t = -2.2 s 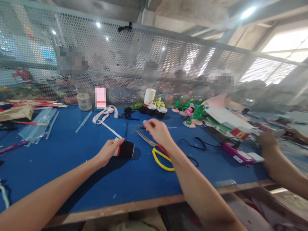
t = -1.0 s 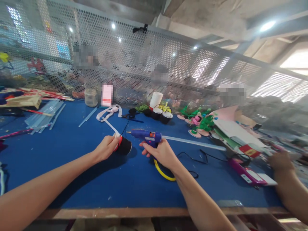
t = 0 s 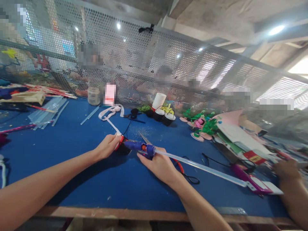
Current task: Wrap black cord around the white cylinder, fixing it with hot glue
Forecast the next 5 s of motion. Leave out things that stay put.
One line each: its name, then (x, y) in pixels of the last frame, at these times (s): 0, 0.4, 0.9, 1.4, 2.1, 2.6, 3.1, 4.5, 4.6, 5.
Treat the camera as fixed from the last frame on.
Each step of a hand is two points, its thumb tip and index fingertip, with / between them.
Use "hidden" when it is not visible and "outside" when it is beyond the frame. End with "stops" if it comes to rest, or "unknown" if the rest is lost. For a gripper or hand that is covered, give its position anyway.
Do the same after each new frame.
blue hot glue gun: (142, 148) (142, 150) (143, 150) (145, 145) (145, 143) (146, 145) (145, 144) (144, 148) (144, 146) (145, 141)

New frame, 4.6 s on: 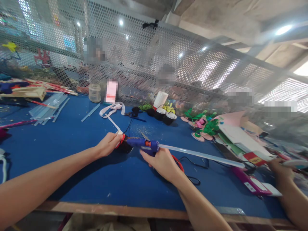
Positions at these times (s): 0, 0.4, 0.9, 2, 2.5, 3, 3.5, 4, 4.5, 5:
white cylinder wrapped in black and red: (125, 144) (126, 144) (125, 145) (125, 143) (130, 149) (130, 148) (131, 150) (131, 151) (130, 151) (124, 140)
black cord: (129, 124) (129, 124) (129, 124) (129, 124) (131, 127) (135, 129) (134, 130) (132, 132) (131, 132) (129, 123)
left hand: (123, 135)/(118, 145) (124, 135)/(116, 146) (123, 136)/(116, 146) (123, 135)/(114, 145) (128, 143)/(119, 153) (128, 137)/(122, 148) (128, 138)/(120, 151) (128, 140)/(118, 151) (127, 142)/(117, 152) (122, 130)/(121, 141)
right hand: (142, 151)/(144, 156) (143, 145)/(144, 150) (143, 146)/(145, 151) (142, 123)/(141, 129) (129, 131)/(129, 133) (137, 127)/(136, 130) (136, 128)/(136, 132) (133, 131)/(132, 134) (129, 136)/(129, 139) (127, 133)/(123, 134)

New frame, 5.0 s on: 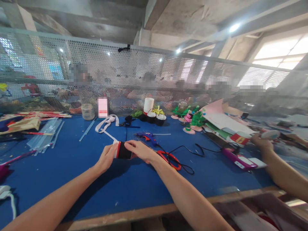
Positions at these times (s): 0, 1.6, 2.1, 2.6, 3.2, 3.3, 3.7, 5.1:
blue hot glue gun: hidden hidden (143, 135) (137, 150) (135, 153) (135, 153) (134, 155) (138, 150)

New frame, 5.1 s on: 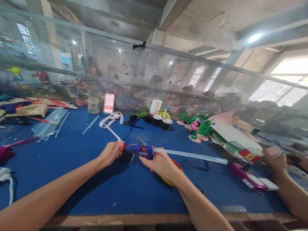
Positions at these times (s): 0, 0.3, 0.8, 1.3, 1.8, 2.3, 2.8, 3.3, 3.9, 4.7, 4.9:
blue hot glue gun: (142, 150) (141, 151) (139, 156) (139, 156) (140, 154) (144, 149) (146, 145) (146, 145) (145, 148) (139, 157) (141, 153)
right hand: (142, 155)/(148, 162) (142, 156)/(148, 162) (141, 160)/(145, 166) (142, 162)/(145, 166) (142, 158)/(146, 164) (143, 157)/(150, 164) (144, 153)/(148, 160) (144, 152)/(148, 159) (145, 156)/(151, 163) (142, 162)/(145, 167) (143, 159)/(148, 164)

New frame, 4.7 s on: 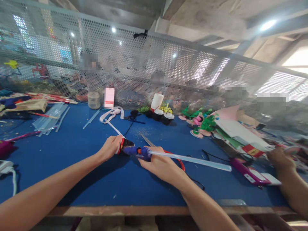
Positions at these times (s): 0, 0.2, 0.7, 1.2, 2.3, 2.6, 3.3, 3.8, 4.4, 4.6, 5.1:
white cylinder wrapped in black and red: (125, 146) (125, 147) (125, 147) (128, 149) (128, 148) (128, 148) (132, 151) (130, 151) (133, 154) stops
blue hot glue gun: (138, 152) (141, 148) (139, 151) (144, 143) (157, 126) (153, 130) (167, 138) stops
black cord: (129, 127) (129, 127) (129, 127) (129, 127) (129, 127) (129, 127) (129, 132) (135, 134) (136, 134) (135, 134) (133, 134)
left hand: (123, 135)/(119, 145) (124, 136)/(120, 146) (124, 136)/(120, 146) (125, 138)/(119, 149) (125, 137)/(119, 148) (126, 138)/(119, 149) (129, 142)/(124, 153) (129, 139)/(125, 148) (132, 142)/(125, 151) (131, 143)/(125, 153) (130, 143)/(122, 154)
right hand: (141, 156)/(145, 162) (143, 154)/(148, 159) (143, 156)/(146, 161) (145, 149)/(150, 156) (154, 127)/(155, 134) (153, 129)/(155, 135) (128, 129)/(127, 132) (137, 124)/(137, 129) (138, 126)/(138, 130) (136, 127)/(137, 131) (132, 132)/(133, 136)

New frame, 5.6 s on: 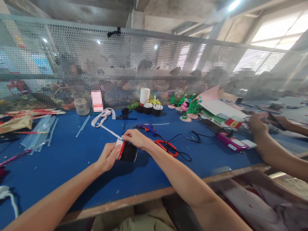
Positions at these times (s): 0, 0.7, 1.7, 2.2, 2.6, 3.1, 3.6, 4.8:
white cylinder wrapped in black and red: (127, 151) (121, 145) (123, 139) (122, 139) (123, 140) (123, 140) stops
black cord: (124, 135) (125, 130) (124, 127) stops
left hand: (121, 144)/(116, 156) (116, 136)/(115, 146) (126, 145)/(124, 138) (126, 145)/(123, 139) (126, 147)/(124, 140) (126, 146)/(124, 140) (125, 144)/(122, 139) (115, 134)/(118, 142)
right hand: (122, 137)/(123, 141) (125, 126)/(124, 135) (126, 140)/(124, 132) (127, 138)/(127, 136) (128, 137)/(129, 139) (127, 138)/(129, 139) (129, 137)/(130, 138) (127, 136)/(125, 137)

